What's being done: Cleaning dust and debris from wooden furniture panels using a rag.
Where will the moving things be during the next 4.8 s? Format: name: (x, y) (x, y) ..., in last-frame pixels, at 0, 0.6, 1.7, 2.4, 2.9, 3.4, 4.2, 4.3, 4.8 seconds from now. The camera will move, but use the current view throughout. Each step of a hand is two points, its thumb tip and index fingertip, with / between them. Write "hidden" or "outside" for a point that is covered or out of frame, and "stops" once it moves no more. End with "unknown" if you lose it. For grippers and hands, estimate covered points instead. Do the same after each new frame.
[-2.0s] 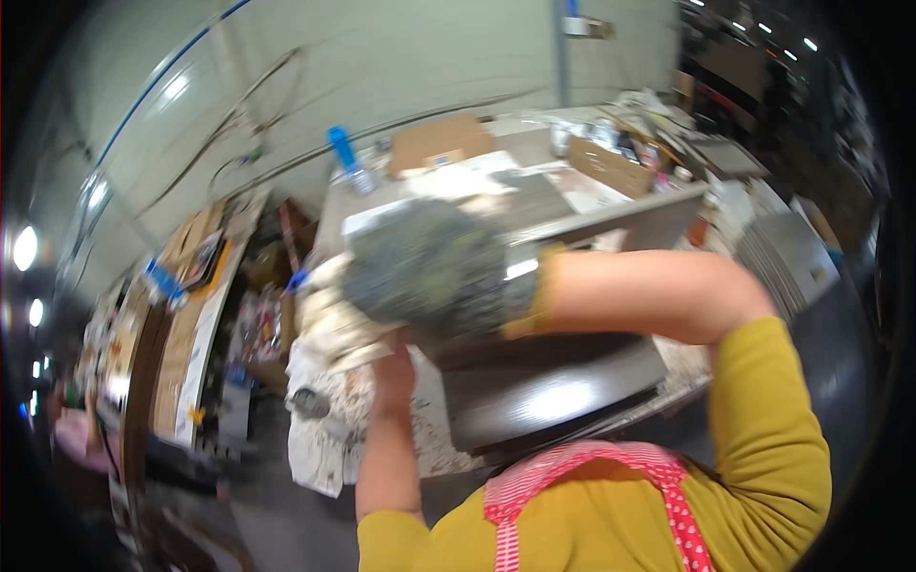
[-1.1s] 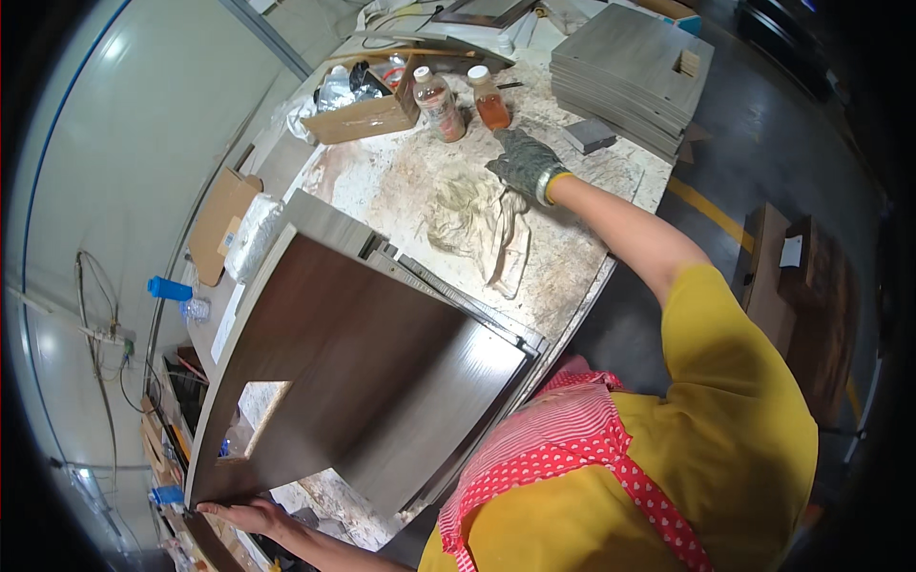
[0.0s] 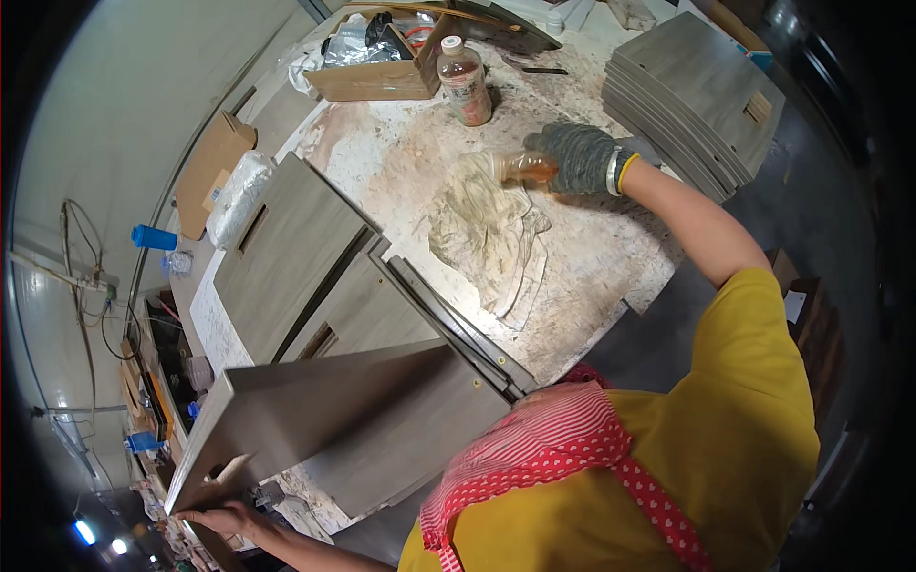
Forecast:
stained white rag: (487, 236) (487, 236) (487, 236) (483, 229) (84, 482) (152, 443) (149, 474) (182, 406) (517, 315)
grey wooden panel with slot: (301, 415) (298, 388) (295, 418) (326, 376) (274, 424) (258, 474) (296, 427) (304, 319) (290, 340)
small bottle of amber liquid: (521, 169) (511, 175) (537, 103) (538, 117) stops
left hand: (175, 516)/(173, 486) (176, 510)/(173, 480) (171, 512)/(167, 486) (185, 512)/(179, 482) (193, 486)/(189, 459) (189, 478)/(184, 448) (205, 437)/(193, 428) (212, 442)/(192, 439) (175, 470)/(172, 438)
right hand: (540, 173)/(536, 140) (525, 166)/(517, 153) (525, 112)/(546, 83) (503, 205)/(514, 171) (157, 511)/(65, 417) (175, 488)/(167, 487) (179, 489)/(169, 488) (180, 488)/(177, 479) (507, 207)/(499, 146)

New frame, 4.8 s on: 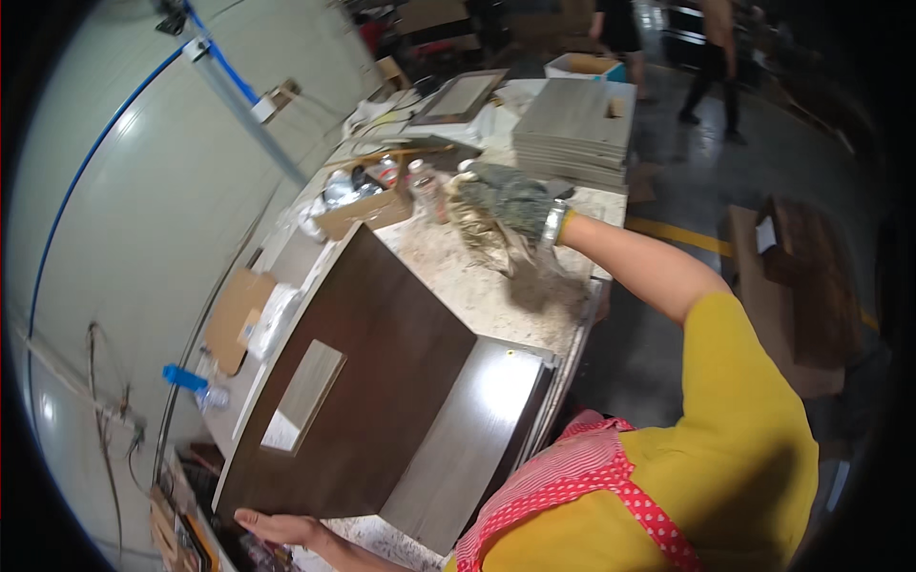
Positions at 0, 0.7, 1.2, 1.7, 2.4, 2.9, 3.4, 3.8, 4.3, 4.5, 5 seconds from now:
stained white rag: (487, 232) (397, 289) (514, 337) (468, 314) (391, 174) (229, 514) (212, 486) (444, 211) (304, 351) (386, 287) (328, 409)
grey wooden panel with slot: (351, 379) (336, 385) (366, 388) (463, 445) (349, 414) (350, 484) (374, 348) (352, 396) (363, 450) (378, 430) (394, 459)
left hand: (232, 516)/(230, 497) (225, 517)/(220, 496) (235, 541)/(231, 512) (369, 551)/(364, 532) (294, 524)/(269, 509) (277, 528)/(260, 512) (272, 520)/(254, 506) (253, 512)/(243, 494) (288, 509)/(280, 497) (301, 513)/(298, 503) (311, 508)/(307, 498)
right hand: (461, 190)/(450, 177) (407, 321)/(390, 276) (492, 314)/(483, 312) (480, 320)/(469, 316) (443, 159)/(421, 157) (275, 502)/(245, 503) (327, 462)/(285, 454) (466, 189)/(458, 175) (347, 365)/(337, 354) (382, 292)/(375, 275) (370, 450)/(340, 434)

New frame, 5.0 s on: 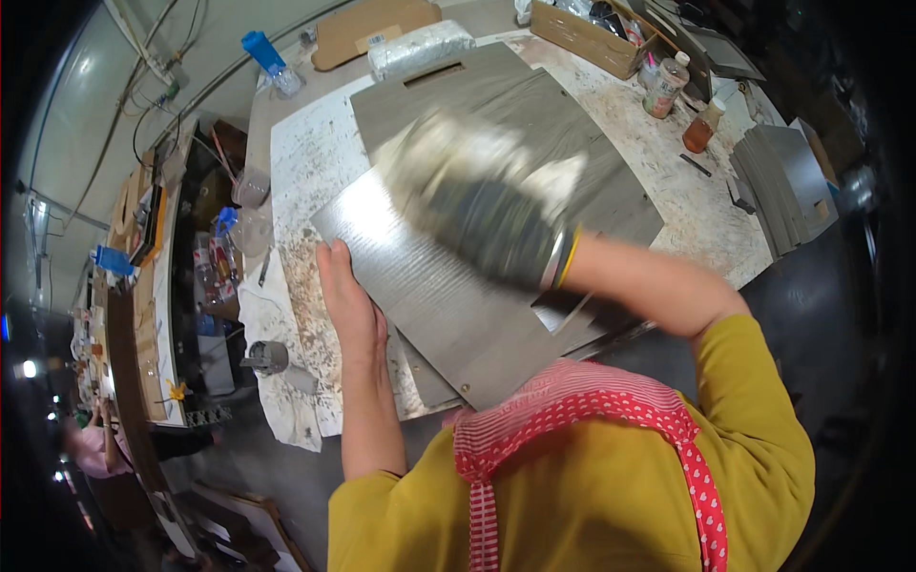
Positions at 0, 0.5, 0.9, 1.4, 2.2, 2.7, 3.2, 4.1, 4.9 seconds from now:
stained white rag: (451, 157) (648, 143) (795, 19) (744, 211) outside (743, 115) (679, 209) (541, 151) (593, 138)
grey wooden panel with slot: (479, 265) (478, 195) (537, 90) (495, 136) (470, 127) (622, 56) (518, 249) (507, 280) (518, 266)
left hand: (337, 250)/(336, 234) (372, 262)/(320, 211) (445, 44)/outside (226, 158)/(213, 80) (239, 75)/(257, 51) unknown
right hand: (468, 235)/(452, 193) (653, 115)/(642, 97) unknown

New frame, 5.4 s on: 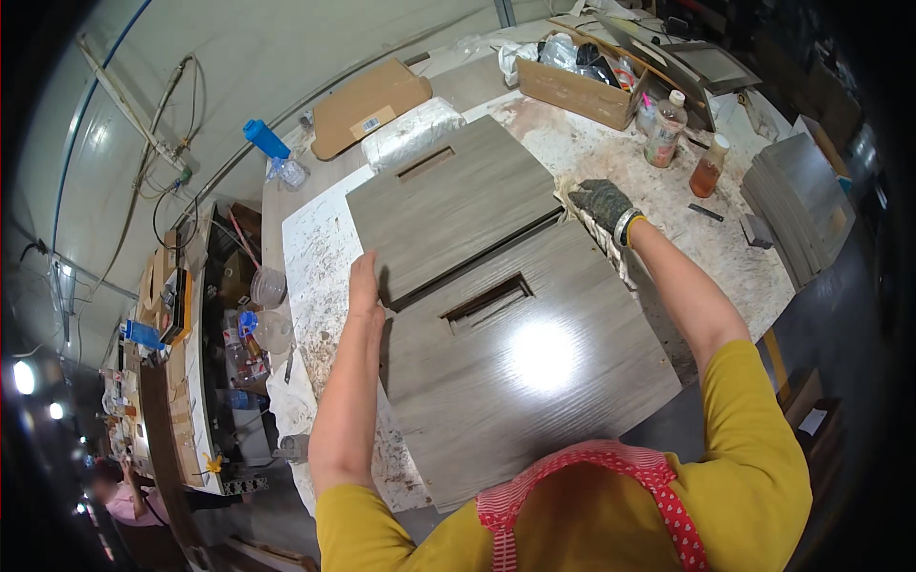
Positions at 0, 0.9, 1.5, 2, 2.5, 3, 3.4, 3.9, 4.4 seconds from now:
stained white rag: (587, 217) (468, 290) (600, 285) (685, 259) (649, 240) (553, 376) (566, 377) (579, 360) (596, 282)
grey wooden panel with slot: (451, 204) (545, 273) (562, 390) (572, 387) (561, 403) (561, 353) (540, 362) (529, 361) (541, 359)
left hand: (370, 248)/(366, 252) (473, 366)/(463, 324) (472, 463)/(466, 425) (453, 451)/(458, 425) (424, 348)/(441, 335) (443, 345)/(441, 323) (436, 355)/(426, 322) (436, 352)/(425, 319) (431, 348)/(423, 321)
right hand: (573, 197)/(577, 197) (596, 292)/(567, 264) (634, 316)/(632, 294) (671, 253)/(673, 236) (676, 292)/(671, 259) (589, 397)/(583, 378) (577, 422)/(563, 398) (570, 415)/(559, 397) (591, 342)/(583, 317)

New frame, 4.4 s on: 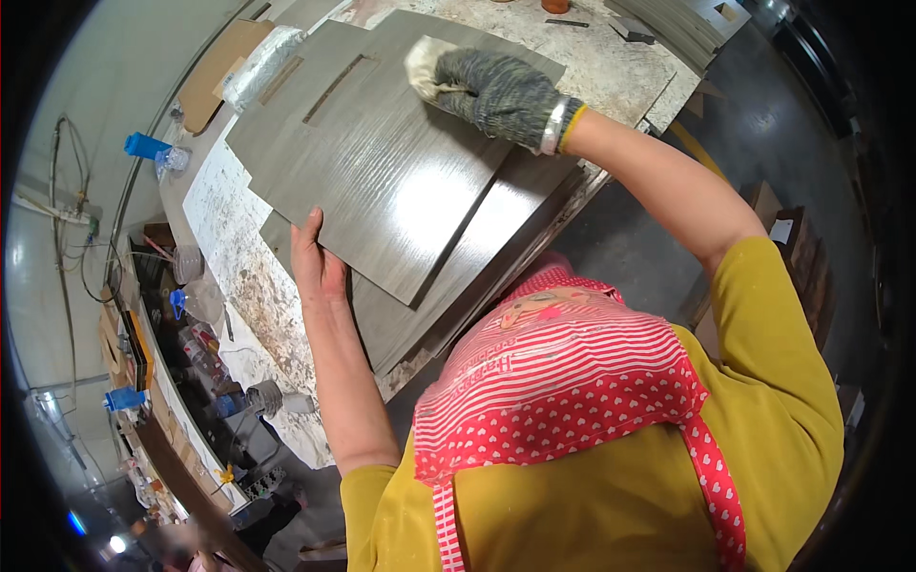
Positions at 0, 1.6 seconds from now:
stained white rag: (428, 64) (466, 164)
left hand: (319, 212)/(308, 196) (395, 191)/(377, 160)
right hand: (448, 118)/(438, 107) (480, 245)/(450, 225)

